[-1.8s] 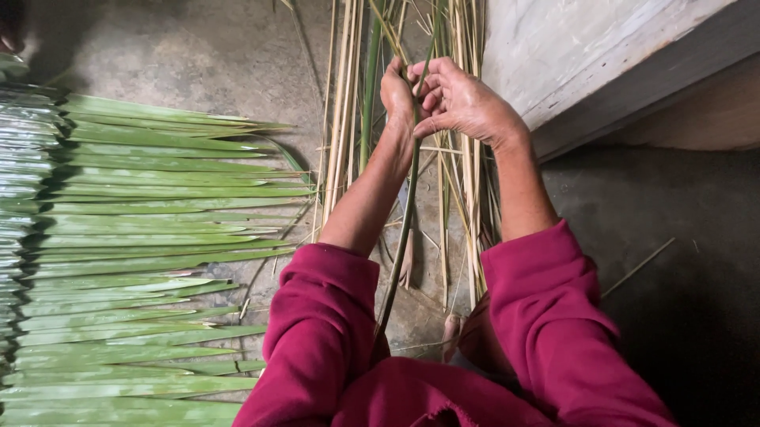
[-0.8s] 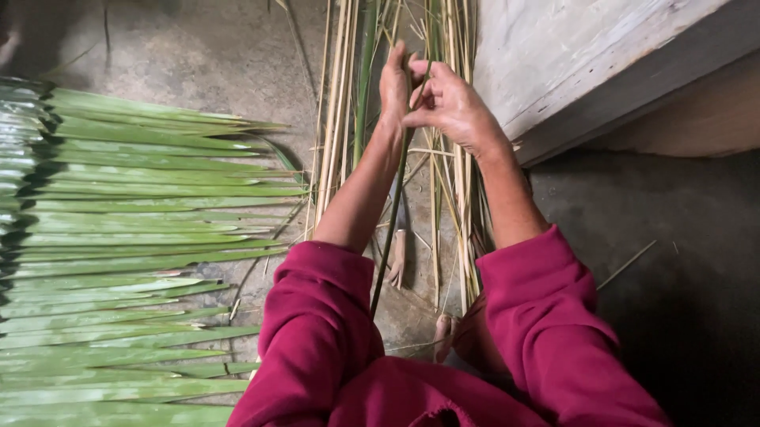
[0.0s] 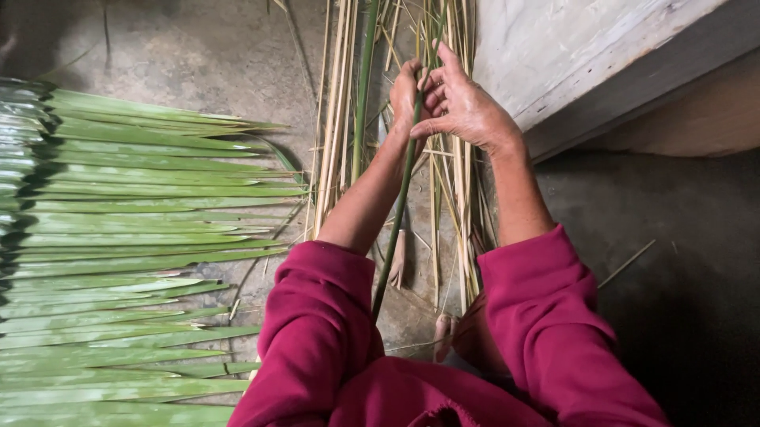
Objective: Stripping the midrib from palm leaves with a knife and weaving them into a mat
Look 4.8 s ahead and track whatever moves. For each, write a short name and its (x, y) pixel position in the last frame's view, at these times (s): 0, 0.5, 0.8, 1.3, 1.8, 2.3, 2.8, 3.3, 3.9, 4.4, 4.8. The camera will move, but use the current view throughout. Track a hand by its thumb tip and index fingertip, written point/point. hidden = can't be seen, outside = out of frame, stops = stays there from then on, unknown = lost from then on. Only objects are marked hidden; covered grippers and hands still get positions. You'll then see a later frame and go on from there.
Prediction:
left hand: (411, 64)/(427, 68) (402, 72)/(416, 76) (397, 69)/(413, 74) (388, 70)/(404, 73) (436, 45)/(454, 60) (414, 54)/(427, 63) (403, 61)/(415, 77) (397, 69)/(412, 74) (385, 62)/(402, 64) (411, 56)/(419, 78) (402, 56)/(409, 71)
right hand: (418, 132)/(441, 34) (417, 130)/(439, 42) (419, 129)/(428, 56) (410, 136)/(415, 77) (430, 92)/(437, 69) (419, 120)/(422, 93) (423, 137)/(424, 100) (421, 144)/(430, 107) (414, 130)/(423, 110) (425, 95)/(431, 100) (427, 94)/(432, 101)

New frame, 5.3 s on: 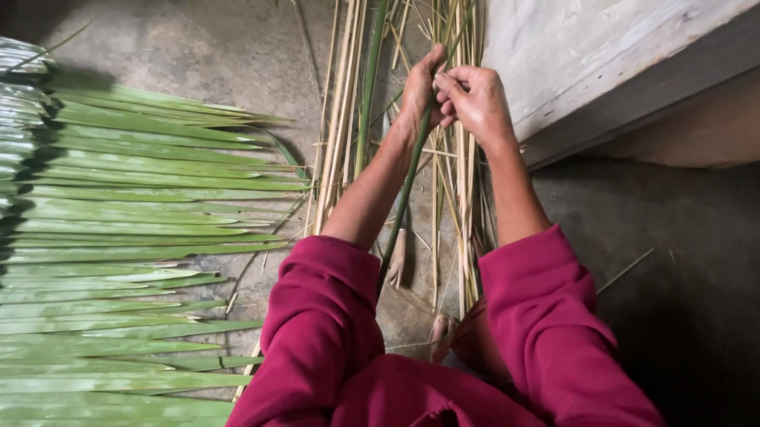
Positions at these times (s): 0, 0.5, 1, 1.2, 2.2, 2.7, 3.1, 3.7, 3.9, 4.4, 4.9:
long green palm midrib strip: (424, 128) (424, 131) (425, 131) (424, 131) (426, 132) (429, 132) (419, 138) (413, 140) (412, 135) (421, 131) (426, 138)
left hand: (434, 48)/(459, 56) (423, 52)/(443, 60) (421, 60)/(426, 58) (418, 55)/(436, 66) (423, 54)/(445, 64) (425, 56)/(455, 61) (411, 56)/(419, 68) (396, 52)/(406, 70) (394, 51)/(402, 71) (428, 45)/(431, 75) (402, 54)/(415, 76)
right hand: (438, 81)/(435, 89) (432, 81)/(435, 84) (430, 88)/(433, 83) (434, 85)/(437, 83) (438, 76)/(444, 78) (440, 72)/(445, 77) (424, 119)/(431, 53) (415, 122)/(433, 47) (422, 111)/(431, 64) (434, 89)/(437, 73) (427, 126)/(431, 72)

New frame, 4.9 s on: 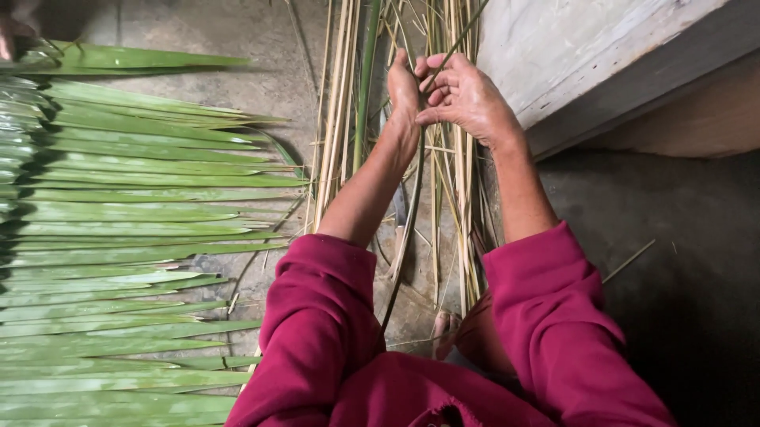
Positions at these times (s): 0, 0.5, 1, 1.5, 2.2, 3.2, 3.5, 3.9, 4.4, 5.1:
long green palm midrib strip: (423, 135) (426, 136) (412, 126) (423, 126) (422, 127) (421, 133) (415, 129) (412, 127) (404, 127) (407, 135)
left hand: (397, 51)/(411, 74) (390, 54)/(406, 70) (399, 21)/(427, 55) (424, 55)/(442, 64) (409, 54)/(425, 76) (405, 55)/(420, 75) (415, 31)/(431, 54) (423, 49)/(433, 79) (406, 52)/(414, 71) (397, 61)/(411, 63)
right hand: (423, 123)/(426, 68) (426, 121)/(426, 68) (420, 82)/(426, 61) (429, 82)/(429, 85) (428, 79)/(430, 93) (425, 101)/(429, 108) (419, 91)/(428, 98) (423, 84)/(423, 91) (409, 91)/(409, 89) (411, 121)/(411, 93)

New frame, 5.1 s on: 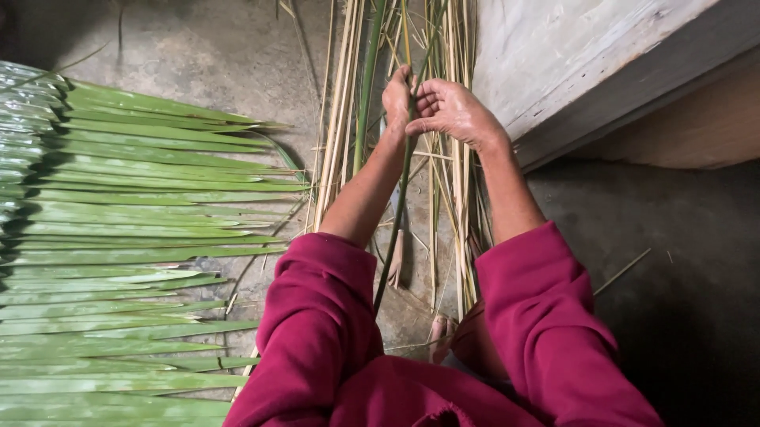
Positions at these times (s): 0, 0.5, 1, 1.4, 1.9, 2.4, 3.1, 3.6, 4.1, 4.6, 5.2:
long green palm midrib strip: (408, 142) (413, 146) (413, 143) (412, 142) (403, 140) (415, 135) (423, 143) (416, 141) stops
left hand: (400, 71)/(414, 73) (395, 72)/(412, 78) (396, 68)/(411, 79) (396, 70)/(409, 76) (403, 41)/(420, 70) (424, 64)/(431, 74) (408, 66)/(421, 78) (404, 61)/(417, 71) (399, 67)/(413, 74) (398, 64)/(408, 72) (433, 70)/(435, 78)
right hand: (412, 128)/(413, 102) (414, 135)/(420, 111) (417, 112)/(421, 113) (414, 115)/(420, 113) (408, 121)/(413, 119) (428, 96)/(425, 97) (422, 127)/(427, 108) (420, 110)/(422, 110) (429, 99)/(435, 106) (427, 105)/(430, 110) (430, 99)/(431, 102)

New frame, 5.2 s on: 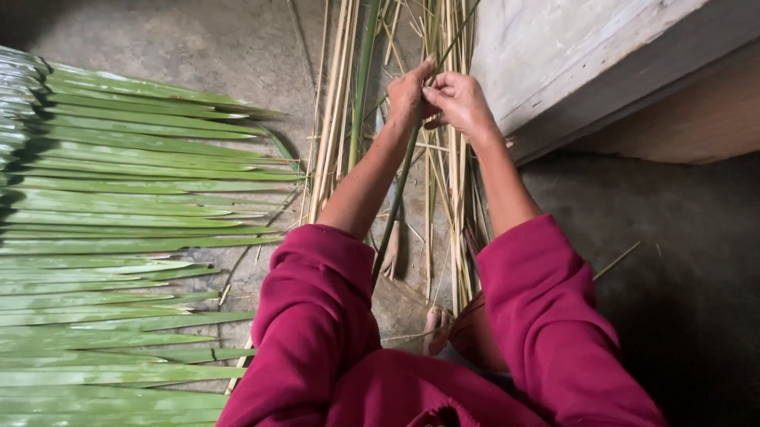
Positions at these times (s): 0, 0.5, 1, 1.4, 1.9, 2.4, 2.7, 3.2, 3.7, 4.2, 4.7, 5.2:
left hand: (429, 63)/(431, 70) (405, 56)/(419, 67) (401, 52)/(418, 60) (393, 55)/(405, 63) (390, 54)/(403, 58) (385, 42)/(400, 53) (429, 36)/(445, 27) (411, 52)/(423, 61) (407, 51)/(421, 60) (396, 51)/(411, 58) (396, 51)/(413, 57) (398, 47)/(415, 51)
right hand: (426, 92)/(427, 95) (416, 115)/(418, 88) (421, 123)/(425, 100) (417, 117)/(423, 108) (422, 94)/(425, 102) (405, 118)/(408, 114) (441, 76)/(442, 71) (405, 128)/(412, 80) (415, 130)/(423, 97) (414, 124)/(422, 104) (423, 90)/(426, 99) (422, 98)/(423, 106)

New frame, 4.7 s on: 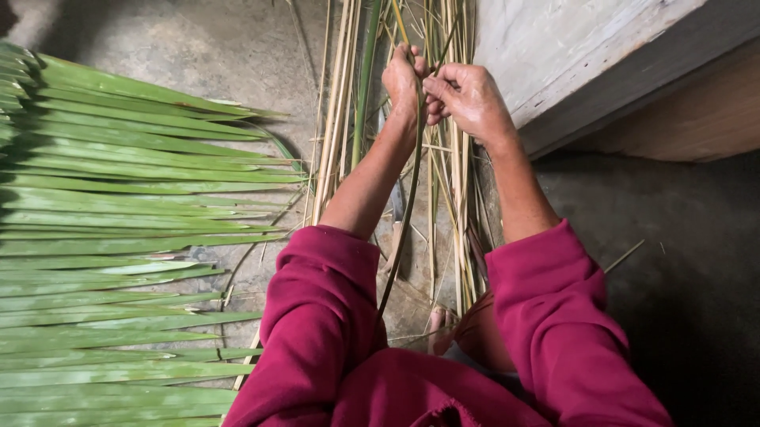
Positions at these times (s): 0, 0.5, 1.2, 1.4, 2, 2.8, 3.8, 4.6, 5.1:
long green palm midrib strip: (420, 128) (420, 129) (396, 138) (410, 124) (417, 118) (404, 142) (422, 130) (418, 137) (420, 136)
left hand: (398, 46)/(415, 52) (400, 42)/(417, 46) (402, 64)/(414, 78) (405, 50)/(422, 65) (430, 57)/(433, 72) (407, 68)/(417, 76) (409, 63)/(419, 71) (416, 53)/(423, 73) (408, 56)/(419, 74)
right hand: (426, 86)/(429, 94) (425, 93)/(426, 102) (400, 119)/(403, 119) (419, 90)/(417, 89) (423, 80)/(429, 69) (396, 127)/(410, 87) (416, 114)/(427, 98) (419, 126)/(427, 92) (421, 124)/(433, 101)

